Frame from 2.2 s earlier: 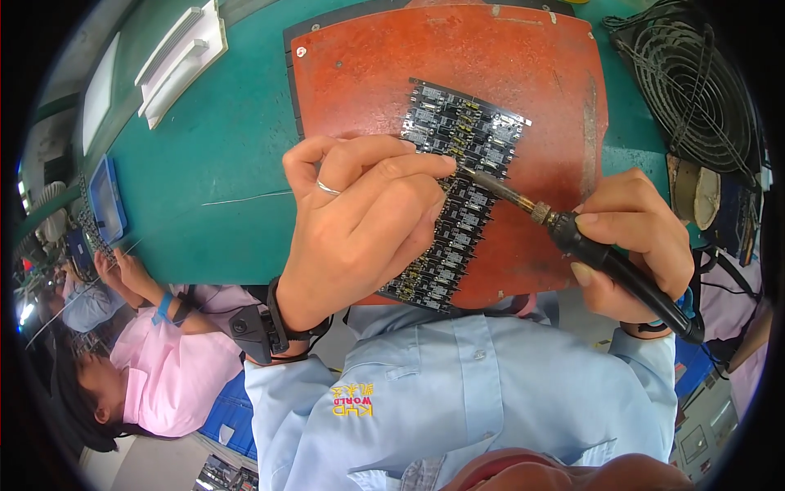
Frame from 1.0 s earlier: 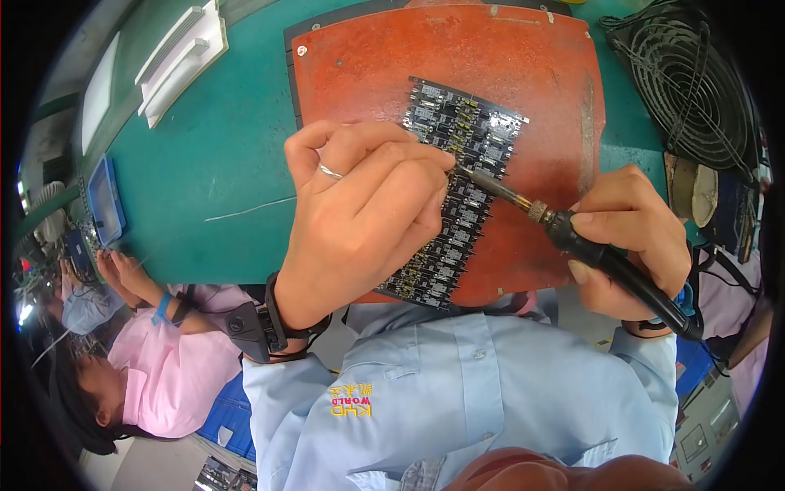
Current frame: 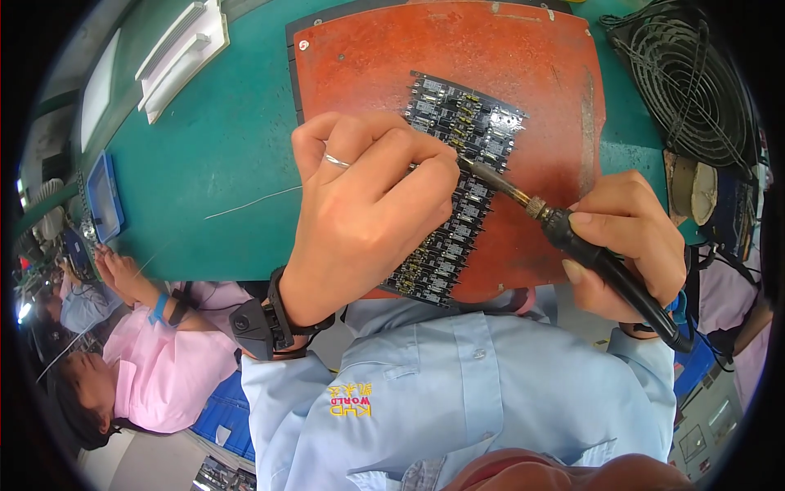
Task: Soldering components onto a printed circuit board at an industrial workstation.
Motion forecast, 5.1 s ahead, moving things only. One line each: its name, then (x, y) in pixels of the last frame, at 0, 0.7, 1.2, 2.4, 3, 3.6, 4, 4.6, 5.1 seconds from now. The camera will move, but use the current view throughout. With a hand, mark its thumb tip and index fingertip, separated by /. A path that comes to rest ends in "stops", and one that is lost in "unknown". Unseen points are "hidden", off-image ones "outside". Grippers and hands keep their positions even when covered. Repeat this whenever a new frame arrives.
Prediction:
black-handled soldering iron: (569, 236) (676, 262) (666, 233) (645, 186) (640, 227) (580, 221) (576, 216) (572, 218) (582, 217)
thin silver solder wire: (250, 214) (256, 235) (177, 245) (178, 241) (224, 115) (241, 115) (244, 112) (239, 111) (249, 160)
right hand: (575, 249)/(580, 217) (669, 278)/(687, 258) (659, 233)/(682, 217) (633, 185)/(657, 157) (638, 261)/(664, 209) (581, 250)/(601, 207) (578, 245)/(597, 206) (579, 245)/(595, 206) (584, 248)/(605, 201)

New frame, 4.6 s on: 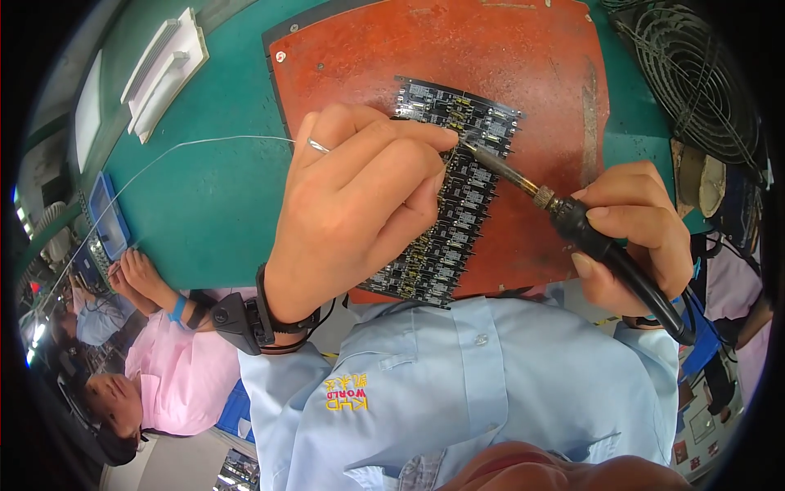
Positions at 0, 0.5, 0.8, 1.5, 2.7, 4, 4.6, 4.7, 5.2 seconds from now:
black-handled soldering iron: (572, 222) (582, 223) (575, 219) (573, 223) (576, 225) (589, 190) (583, 196) (593, 198) (582, 196)
thin silver solder wire: (221, 139) (237, 187) (231, 175) hidden (227, 189) (217, 172) (225, 205) (222, 200) (221, 190)
right hand: (579, 248)/(595, 214) (584, 253)/(605, 210) (580, 247)/(596, 207) (579, 244)/(596, 214) (582, 242)/(596, 212) (595, 225)/(611, 178) (587, 239)/(608, 187) (593, 240)/(615, 187) (586, 239)/(605, 186)

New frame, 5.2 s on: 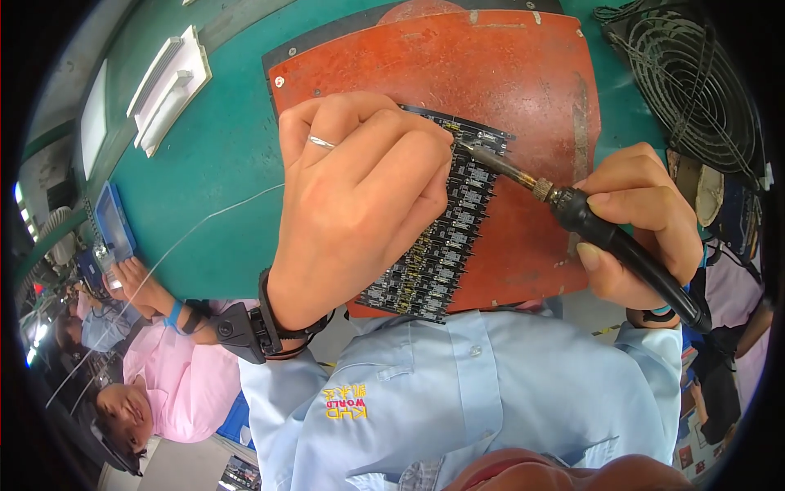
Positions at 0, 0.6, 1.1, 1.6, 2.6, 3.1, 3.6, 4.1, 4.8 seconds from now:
black-handled soldering iron: (574, 214) (574, 216) (695, 268) (687, 271) (555, 240) (539, 164) (538, 283) (593, 294) (549, 326)
thin silver solder wire: (227, 209) (230, 214) (226, 230) (216, 235) (246, 305) (262, 334) (306, 329) (287, 314) (279, 326)
black circuit board panel: (451, 217) (451, 217) (451, 217) (432, 223) (458, 189) (422, 169) stops
left hand: (417, 162)/(428, 161) (418, 159)/(428, 157) (420, 132)/(412, 128) (384, 109)/(369, 101) (358, 236)/(354, 235) (396, 272)/(392, 274) (480, 317)/(480, 320) (431, 282)/(429, 287) (431, 277)/(425, 292)
right hand: (578, 255)/(597, 203) (580, 259)/(600, 210) (685, 290)/(700, 273) (675, 280)/(694, 268) (557, 277)/(572, 208) (537, 207)/(552, 124) (507, 322)/(517, 287) (577, 328)/(604, 286) (542, 342)/(565, 320)

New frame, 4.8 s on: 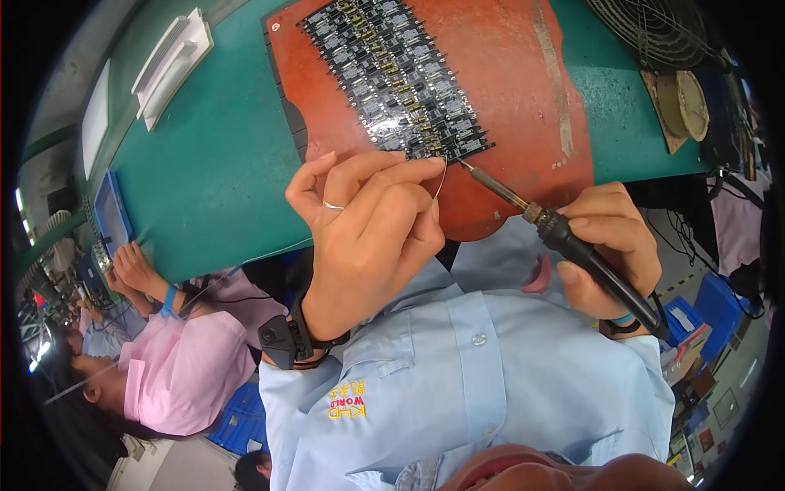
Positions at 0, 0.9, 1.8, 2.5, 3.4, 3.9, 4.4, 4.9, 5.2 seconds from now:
black-handled soldering iron: (561, 237) (539, 238) (594, 215) (555, 220) (687, 182) (616, 93) (610, 66) (559, 107) (526, 140)
thin silver solder wire: (258, 259) (263, 255) (259, 262) hidden hidden (258, 245) (150, 290) (214, 260) (247, 273)
left hand: (422, 202)/(416, 211) (424, 192)/(420, 193) (423, 191)/(419, 198) unknown
right hand: (557, 262)/(576, 223) (540, 260)/(551, 226) (578, 250)/(608, 214) (564, 244)/(565, 204) (682, 180)/(692, 167) (627, 116)/(627, 83) (622, 92)/(618, 61) (575, 146)/(571, 80) (532, 188)/(537, 112)

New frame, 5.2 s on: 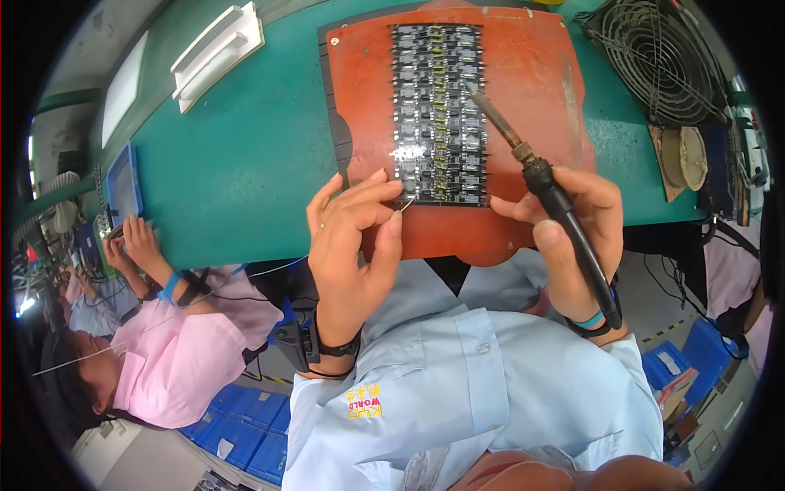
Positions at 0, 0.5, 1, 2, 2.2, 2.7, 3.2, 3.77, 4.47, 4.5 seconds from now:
black-handled soldering iron: (543, 184) (569, 227) (539, 238) (535, 230) (553, 234) (540, 228) (538, 226) (551, 226) (544, 206) (544, 206)
thin silver solder wire: (272, 270) (276, 235) (277, 254) (274, 254) (272, 253) (272, 250) (273, 245) (266, 220) (265, 211) (265, 208)
left hand: (392, 215)/(388, 216) (412, 213)/(410, 217) (412, 211)/(415, 212) (411, 205)/(413, 207) (410, 204)/(411, 207) (411, 207)/(413, 207) (412, 204)/(415, 203) (394, 205)/(389, 202) (415, 198)/(417, 185) (415, 197)/(418, 183)
right hand: (544, 225)/(555, 161) (561, 257)/(580, 212) (546, 270)/(556, 225) (549, 257)/(551, 219) (563, 254)/(563, 219) (558, 249)/(553, 215) (552, 258)/(553, 215) (566, 262)/(570, 212) (556, 242)/(559, 192) (556, 241)/(559, 192)

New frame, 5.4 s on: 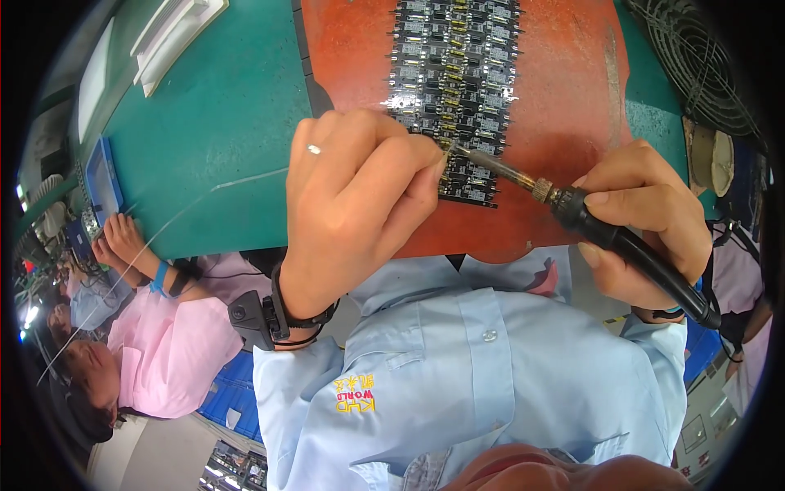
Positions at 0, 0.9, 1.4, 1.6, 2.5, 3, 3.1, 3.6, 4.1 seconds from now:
black-handled soldering iron: (575, 212) (575, 209) (576, 221) (570, 218) (617, 203) (585, 193) (582, 189) stops
thin silver solder wire: (237, 182) (246, 224) (247, 219) (249, 226) (229, 182) (228, 201) (224, 193) (224, 174) (217, 149)
left hand: (421, 169)/(427, 160) (415, 169)/(419, 174) (421, 161)/(425, 163) (421, 160)/(425, 162) (414, 165)/(409, 169) (412, 159)/(413, 150) (414, 165)/(416, 150) (418, 156)/(420, 142) (412, 135)/(417, 129)
right hand: (583, 252)/(597, 201) (583, 255)/(596, 197) (582, 260)/(600, 211) (576, 259)/(595, 206) (616, 241)/(640, 192) (597, 218)/(606, 178) (595, 222)/(603, 177) (594, 234)/(605, 175) (596, 230)/(606, 174)

